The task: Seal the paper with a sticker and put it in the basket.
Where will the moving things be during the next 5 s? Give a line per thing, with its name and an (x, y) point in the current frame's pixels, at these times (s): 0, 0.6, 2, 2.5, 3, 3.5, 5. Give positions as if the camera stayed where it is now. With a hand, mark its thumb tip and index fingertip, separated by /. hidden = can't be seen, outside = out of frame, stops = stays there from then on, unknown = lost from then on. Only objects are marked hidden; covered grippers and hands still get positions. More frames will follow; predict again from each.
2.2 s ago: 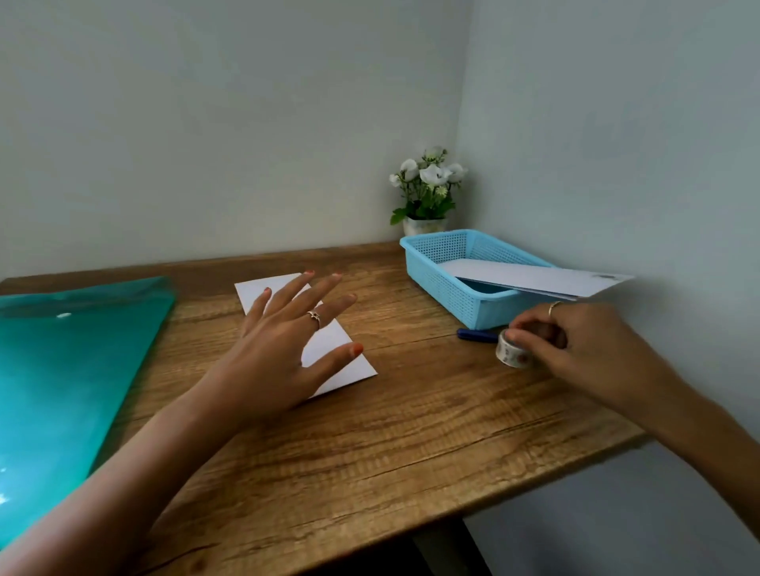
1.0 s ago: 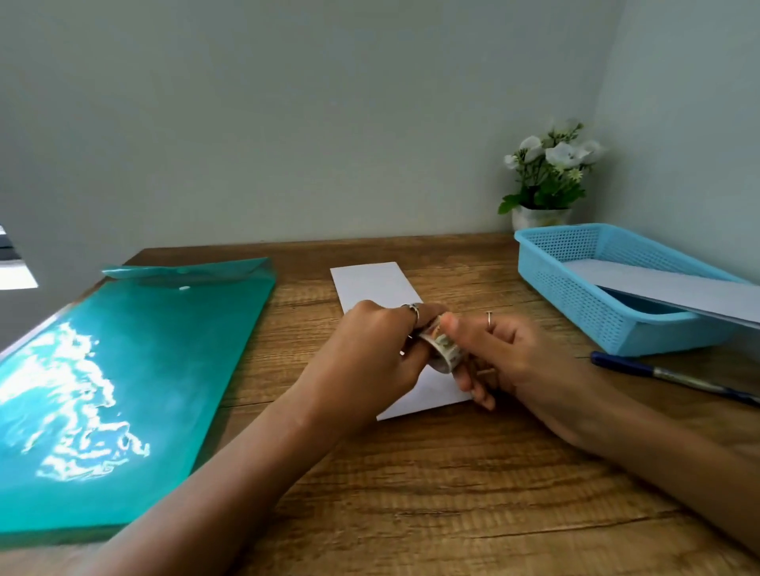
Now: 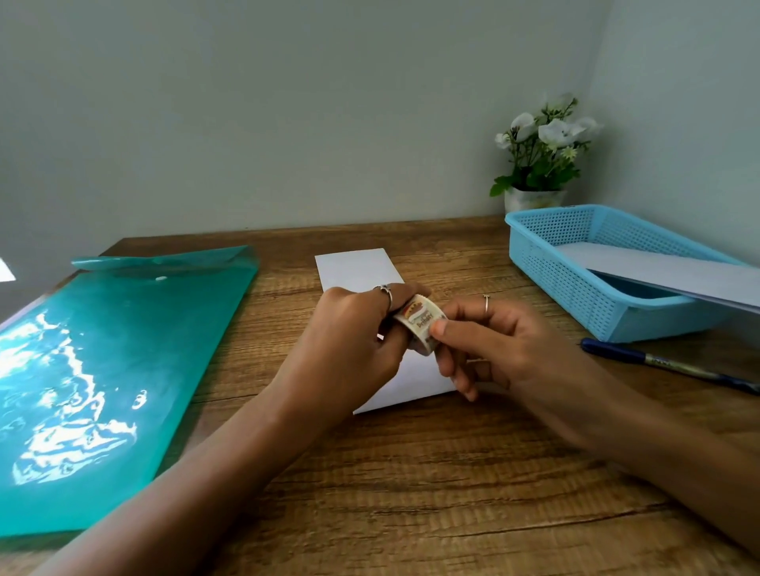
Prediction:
roll of patterned stickers: (420, 323) (417, 328) (435, 345) (432, 345) (434, 352) (418, 339) (386, 396)
small printed sticker: hidden hidden (442, 318) (444, 318) (451, 313) (488, 271) (429, 366)
left hand: (414, 323)/(435, 291) (409, 325)/(435, 289) (422, 331)/(442, 320) (419, 329)/(440, 310) (418, 336)/(428, 335) (416, 318)/(421, 309) (400, 382)/(428, 371)
right hand: (429, 326)/(416, 349) (425, 331)/(421, 282) (453, 311)/(441, 313) (454, 308)/(445, 309) (461, 297)/(453, 303) (502, 259)/(494, 264) (434, 374)/(426, 367)

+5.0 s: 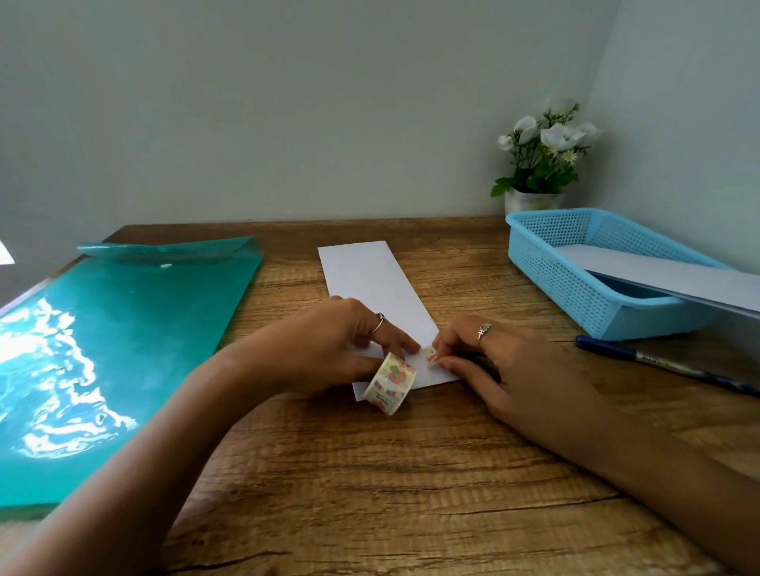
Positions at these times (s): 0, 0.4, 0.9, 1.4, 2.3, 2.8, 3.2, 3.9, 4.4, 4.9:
roll of patterned stickers: (389, 384) (395, 386) (400, 389) (401, 390) (405, 400) (404, 401) (404, 398) (403, 397) (405, 328) (458, 346)
left hand: (403, 371)/(431, 360) (406, 372)/(431, 370) (412, 375)/(433, 369) (410, 372)/(439, 363) (411, 378)/(446, 371) (409, 372)/(443, 356) (407, 373)/(441, 357) (407, 374)/(439, 360) (398, 316)/(413, 304) (431, 330)/(457, 317)
right hand: (436, 364)/(428, 358) (437, 371)/(428, 366) (437, 371)/(425, 370) (435, 372)/(418, 366) (448, 370)/(459, 388) (447, 366)/(406, 347) (454, 369)/(415, 348) (452, 368)/(452, 380) (448, 349)/(439, 308) (472, 365)/(468, 360)

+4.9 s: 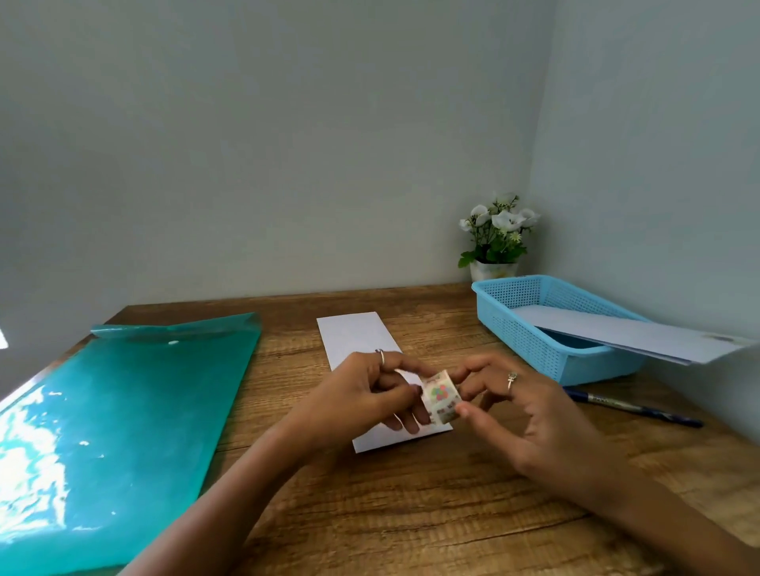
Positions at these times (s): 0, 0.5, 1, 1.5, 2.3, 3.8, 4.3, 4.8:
roll of patterned stickers: (441, 397) (574, 430) (577, 427) stops
small printed sticker: (424, 414) (424, 414) (424, 414) (424, 414) (428, 407) (747, 323) hidden hidden
white paper envelope: (374, 371) (374, 371) (374, 371) (374, 375) (371, 368) (638, 326) (608, 325) (596, 327)
left hand: (418, 385)/(438, 372) (374, 339)/(390, 336) (318, 336)/(308, 319) (322, 343)/(293, 325) (353, 360)/(324, 343) (357, 336)/(353, 313) (376, 355)/(381, 329) (390, 375)/(398, 345)
right hand: (453, 410)/(450, 407) (594, 460)/(572, 439) (503, 399)/(493, 384) (411, 383)/(423, 357) (380, 363)/(390, 345) (690, 317)/(671, 320) (635, 316)/(642, 313) (623, 316)/(626, 309)

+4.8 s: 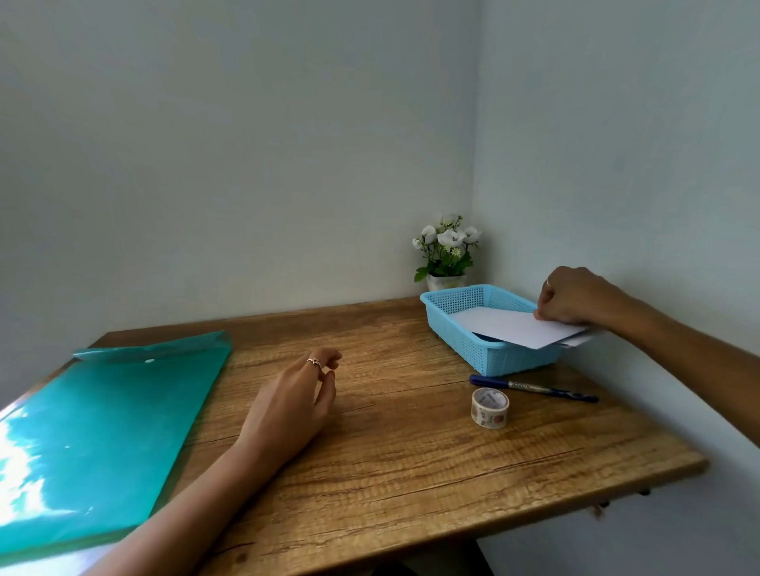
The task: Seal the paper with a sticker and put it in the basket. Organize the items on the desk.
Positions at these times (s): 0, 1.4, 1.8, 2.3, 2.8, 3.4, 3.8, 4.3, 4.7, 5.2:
green plastic snap folder: hidden (103, 443) (116, 445) (120, 446) (120, 441) (124, 447) (125, 449) (126, 453) stops
left hand: (335, 373)/(342, 348) (163, 377)/(139, 360) (162, 378)/(141, 359) (162, 373)/(129, 355) (162, 372)/(128, 348) (164, 373)/(138, 358) (165, 373)/(139, 358) (165, 374)/(140, 358) (165, 374)/(139, 361) (155, 378)/(143, 370)
right hand: (535, 314)/(540, 308) (162, 349)/(136, 336) (147, 355)/(147, 355) (150, 348)/(147, 352) (170, 342)/(127, 320) (152, 351)/(139, 353) (153, 353)/(152, 357) (155, 351)/(155, 358) (161, 359)/(151, 361) (165, 369)/(161, 369)

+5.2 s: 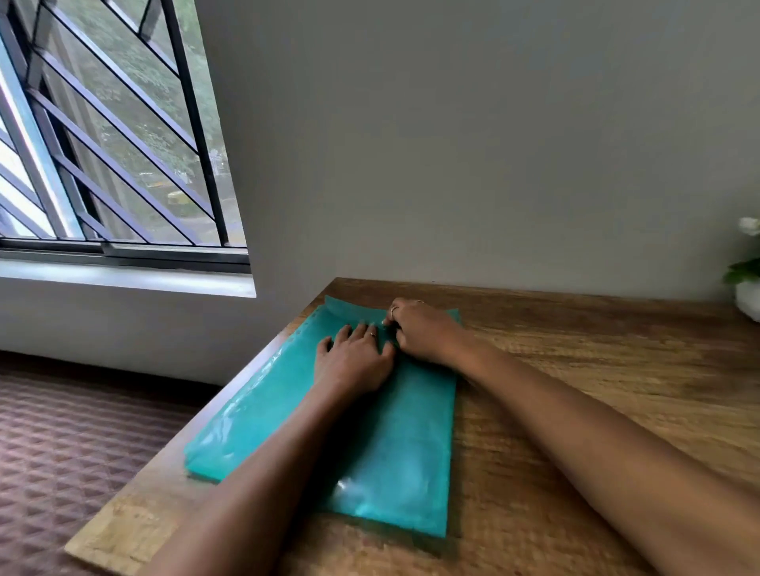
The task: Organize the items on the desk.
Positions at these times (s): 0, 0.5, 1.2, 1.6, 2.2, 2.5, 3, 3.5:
roll of patterned stickers: hidden outside outside outside (647, 309) (648, 304) (639, 315) (644, 315)
blue capped pen: hidden outside outside outside (710, 313) (685, 320) (674, 304) (679, 296)
green plastic snap folder: (350, 398) (341, 364) stops
left hand: (391, 338)/(374, 323) (487, 361)/(477, 350) outside outside (659, 323)/(645, 291) (654, 314)/(647, 285) (654, 325)/(632, 307) (655, 329)/(630, 300)
right hand: (398, 329)/(391, 327) (512, 390)/(506, 366) outside outside (714, 335)/(711, 322) (690, 332)/(698, 327) (685, 320)/(686, 320) (686, 313)/(680, 315)

